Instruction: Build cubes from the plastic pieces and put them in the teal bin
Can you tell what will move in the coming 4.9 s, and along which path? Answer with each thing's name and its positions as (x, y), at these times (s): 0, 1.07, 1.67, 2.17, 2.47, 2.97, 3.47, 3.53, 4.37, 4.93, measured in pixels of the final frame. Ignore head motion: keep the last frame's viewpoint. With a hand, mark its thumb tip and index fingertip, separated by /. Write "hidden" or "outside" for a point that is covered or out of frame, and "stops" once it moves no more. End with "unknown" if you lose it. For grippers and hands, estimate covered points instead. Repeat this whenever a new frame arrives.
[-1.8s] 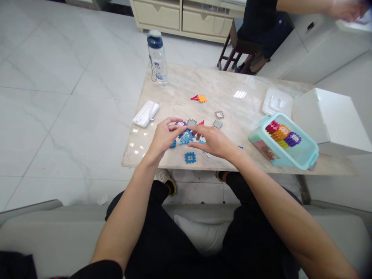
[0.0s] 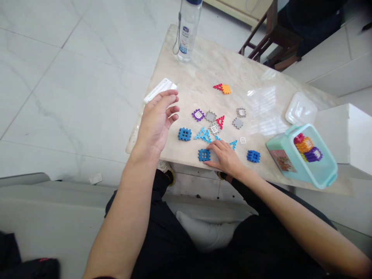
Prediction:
stack of blue square pieces: (185, 134) (185, 134) (185, 134) (186, 135) (189, 136) (241, 129) (216, 142) (214, 141) (215, 141) (229, 143)
blue square piece: (204, 155) (194, 140) (186, 134) hidden hidden hidden hidden hidden hidden hidden
left hand: (180, 95)/(178, 94) (170, 80)/(173, 82) (145, 76)/(157, 81) (150, 83)/(152, 86) (157, 88)/(158, 89) (215, 124)/(211, 122) (214, 117)/(210, 115) (213, 118)/(210, 116) (209, 124)/(208, 123) (232, 134)/(233, 146)
right hand: (205, 162)/(207, 152) (193, 147)/(195, 137) (185, 142)/(187, 130) (184, 141)/(180, 130) (185, 141)/(184, 129) (236, 137)/(240, 121) (216, 148)/(216, 137) (214, 148)/(214, 137) (214, 148)/(214, 137) (228, 155)/(230, 134)

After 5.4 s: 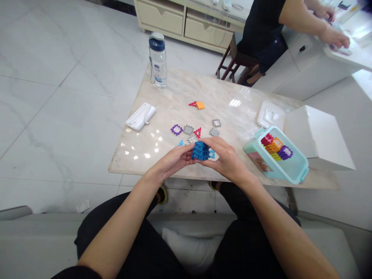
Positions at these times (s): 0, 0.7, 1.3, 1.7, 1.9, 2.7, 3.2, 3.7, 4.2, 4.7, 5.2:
stack of blue square pieces: (201, 151) (195, 147) (197, 149) (197, 154) (199, 157) (199, 157) (198, 156) (198, 156) (198, 156) (198, 160) (201, 152)
left hand: (197, 144)/(200, 149) (183, 134)/(197, 138) (196, 142)/(203, 148) (201, 155)/(204, 154) (207, 164)/(205, 154) (207, 165)/(206, 158) (206, 159)/(207, 156) (205, 159)/(207, 155) (205, 160)/(207, 153) (203, 161)/(208, 160) (206, 155)/(204, 150)
right hand: (199, 159)/(195, 140) (192, 155)/(194, 138) (193, 157)/(191, 140) (193, 161)/(191, 144) (192, 165)/(188, 147) (192, 165)/(189, 148) (192, 166)/(189, 147) (192, 168)/(188, 146) (193, 167)/(189, 145) (196, 166)/(191, 148) (199, 158)/(194, 143)

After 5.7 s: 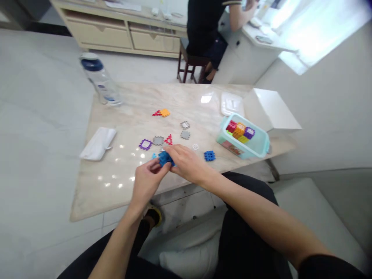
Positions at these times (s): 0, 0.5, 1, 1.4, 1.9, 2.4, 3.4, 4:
stack of blue square pieces: (166, 159) (173, 154) (192, 153) (222, 145) (252, 138) (248, 140) (248, 145) (248, 145)
left hand: (173, 163)/(169, 159) (181, 160)/(173, 154) (192, 160)/(185, 152) (211, 155)/(207, 137) (210, 154)/(209, 146) (209, 157)/(209, 150) (201, 155)/(197, 152) (167, 150)/(166, 148)
right hand: (170, 164)/(160, 151) (176, 161)/(173, 150) (199, 158)/(198, 149) (228, 148)/(226, 141) (253, 142)/(254, 137) (251, 144)/(253, 141) (253, 135)/(253, 135) (213, 162)/(209, 151)

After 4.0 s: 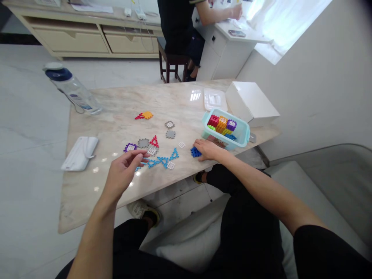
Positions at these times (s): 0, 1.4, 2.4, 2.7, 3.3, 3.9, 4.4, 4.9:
stack of dark blue square pieces: (196, 152) (171, 156) (156, 158) (157, 161) (166, 147) (174, 145) (177, 142) (218, 111)
left hand: (145, 154)/(146, 153) (174, 153)/(172, 161) (155, 155)/(161, 160) (154, 154)/(160, 157) (159, 146)/(161, 144) (166, 143)/(167, 144) (157, 137)/(166, 139) (143, 146)/(155, 140)
right hand: (199, 159)/(194, 148) (174, 166)/(168, 151) (159, 166)/(145, 151) (157, 166)/(144, 153) (165, 157)/(157, 143) (174, 152)/(166, 141) (176, 151)/(168, 140) (216, 118)/(218, 109)

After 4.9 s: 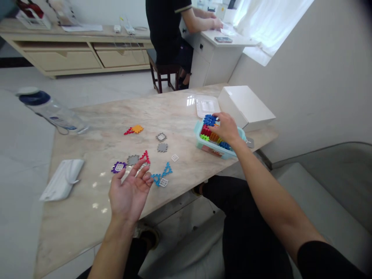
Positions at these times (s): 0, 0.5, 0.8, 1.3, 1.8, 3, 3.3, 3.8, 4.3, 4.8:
stack of dark blue square pieces: (210, 120) (210, 124) (209, 125) (210, 124) (209, 124) (208, 128) stops
left hand: (127, 169)/(142, 160) (126, 171)/(138, 166) (124, 173)/(135, 168) (127, 174)/(133, 172) (135, 178)/(133, 174) (74, 195)/(78, 189) (62, 203)/(68, 197) (61, 201)/(65, 197) (71, 201)/(74, 196) (83, 196)/(85, 193)
right hand: (209, 127)/(211, 117) (210, 130)/(212, 123) (208, 131)/(211, 123) (211, 130)/(211, 125) (211, 130)/(210, 124) (139, 186)/(136, 181) (131, 183)/(132, 184) (132, 189)/(136, 177) (139, 188)/(131, 181) (149, 180)/(148, 176)

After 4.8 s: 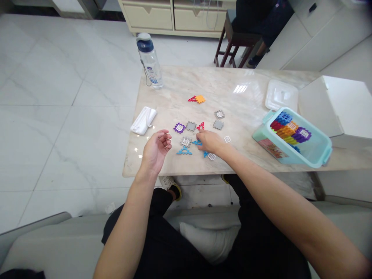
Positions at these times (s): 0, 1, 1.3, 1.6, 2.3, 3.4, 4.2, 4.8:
light blue triangle piece: (197, 143) (192, 134) (184, 136) (182, 131) (187, 150) stops
left hand: (165, 134)/(166, 132) (193, 141)/(190, 141) (190, 138)/(187, 144) (187, 134)/(185, 139) (169, 135)/(170, 136) (170, 137)/(170, 139) (170, 137)/(168, 130) (180, 137)/(179, 132)
right hand: (200, 145)/(199, 141) (190, 140)/(187, 136) (188, 139)/(183, 132) (186, 138)/(184, 135) (190, 155)/(194, 154) (189, 155)/(192, 153) (189, 156)/(192, 154) (222, 150)/(218, 144)

